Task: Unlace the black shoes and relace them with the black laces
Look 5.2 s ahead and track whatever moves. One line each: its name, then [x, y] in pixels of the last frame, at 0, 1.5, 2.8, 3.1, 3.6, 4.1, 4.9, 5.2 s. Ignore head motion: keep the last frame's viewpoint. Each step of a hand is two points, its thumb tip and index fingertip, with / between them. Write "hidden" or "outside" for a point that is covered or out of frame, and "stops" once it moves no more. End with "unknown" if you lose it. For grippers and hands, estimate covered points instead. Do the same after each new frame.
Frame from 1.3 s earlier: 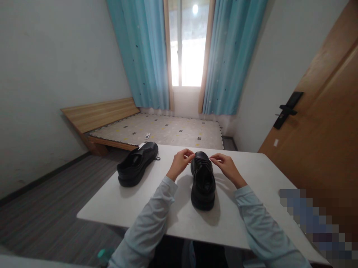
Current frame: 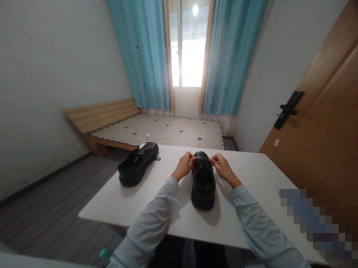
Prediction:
left hand: [195, 158]/[193, 160] [200, 160]/[201, 159] [201, 162]/[200, 161] [200, 162]/[199, 162] [196, 158]/[195, 160] [192, 159]/[192, 162] [194, 161]/[193, 162] [202, 161]/[200, 159]
right hand: [210, 159]/[212, 161] [207, 160]/[208, 163] [208, 161]/[211, 161] [205, 162]/[208, 163] [209, 161]/[213, 166] [210, 165]/[215, 171] [209, 166]/[214, 169] [208, 160]/[211, 162]

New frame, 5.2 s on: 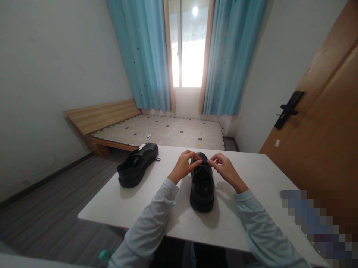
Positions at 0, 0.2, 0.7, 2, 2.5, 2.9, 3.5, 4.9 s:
black shoelace: [204, 164] [203, 165] [204, 165] [203, 164] [203, 163] [203, 163] [202, 166] [196, 165]
left hand: [202, 162]/[199, 161] [204, 166]/[200, 165] [203, 165]/[199, 166] [203, 166]/[200, 164] [199, 161]/[196, 162] [195, 160]/[192, 160] [191, 162]/[189, 164] [194, 165]/[191, 165]
right hand: [207, 161]/[211, 163] [204, 163]/[207, 166] [204, 165]/[207, 167] [204, 162]/[208, 167] [208, 162]/[212, 167] [211, 163]/[216, 167] [213, 167]/[218, 170] [205, 176]/[198, 179]

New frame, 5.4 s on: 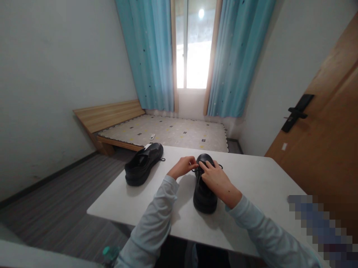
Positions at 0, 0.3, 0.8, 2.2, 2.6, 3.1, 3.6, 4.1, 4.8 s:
black shoelace: [199, 167] [199, 167] [200, 167] [202, 168] [204, 168] [204, 166] [207, 165] [207, 163] [213, 168]
left hand: [198, 166]/[195, 167] [198, 166]/[196, 167] [199, 166]/[196, 167] [200, 167]/[197, 169] [201, 168]/[198, 169] [202, 167]/[199, 167] [209, 163]/[209, 163] [208, 163]/[208, 163] [213, 167]/[213, 171]
right hand: [203, 175]/[200, 173] [202, 174]/[201, 173] [205, 173]/[204, 171] [208, 173]/[207, 171] [210, 174]/[209, 178] [206, 166]/[205, 169] [204, 166]/[205, 171] [201, 170]/[203, 162] [203, 172]/[204, 163]

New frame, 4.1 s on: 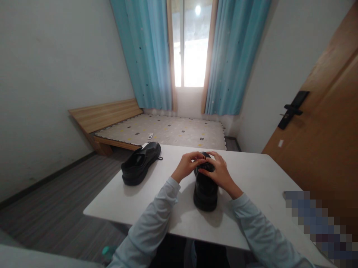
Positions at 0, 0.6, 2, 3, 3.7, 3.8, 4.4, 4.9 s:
black shoelace: [204, 161] [210, 165] [213, 168] [203, 162] [202, 163] [202, 163] [200, 165] [200, 166]
left hand: [206, 161]/[205, 161] [210, 164]/[210, 168] [210, 169]/[215, 172] [202, 154]/[200, 155] [197, 153]/[193, 151] [195, 152]/[191, 149] [192, 148]/[188, 146] [199, 151]/[194, 149]

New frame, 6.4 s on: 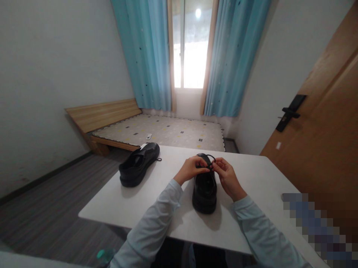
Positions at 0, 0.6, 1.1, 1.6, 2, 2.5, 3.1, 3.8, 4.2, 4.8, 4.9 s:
black shoelace: [210, 163] [211, 163] [209, 162] [209, 163] [207, 164] [208, 164] [205, 169] [205, 169] [206, 167] [207, 171] [207, 170]
left hand: [210, 170]/[207, 167] [210, 168]/[206, 164] [208, 162]/[205, 159] [205, 165]/[204, 162] [199, 153]/[199, 158] [194, 150]/[196, 157] [192, 149]/[191, 156] [196, 152]/[194, 159] [204, 165]/[202, 168] [203, 169]/[202, 168] [203, 169]/[202, 168]
right hand: [212, 164]/[213, 163] [216, 161]/[215, 164] [215, 161]/[214, 164] [216, 161]/[215, 163] [215, 162]/[214, 163] [217, 160]/[217, 162] [217, 163]/[220, 165] [217, 164]/[219, 165] [211, 168]/[212, 168] [209, 173]/[216, 180] [211, 171]/[215, 181]

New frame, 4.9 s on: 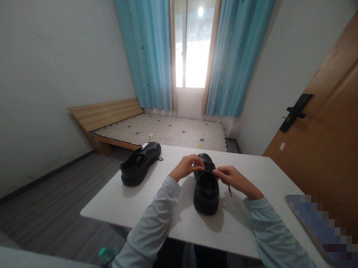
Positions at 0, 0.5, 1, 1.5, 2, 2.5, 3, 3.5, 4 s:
right hand: [213, 171]/[218, 181] [214, 175]/[206, 174] [210, 169]/[205, 165] stops

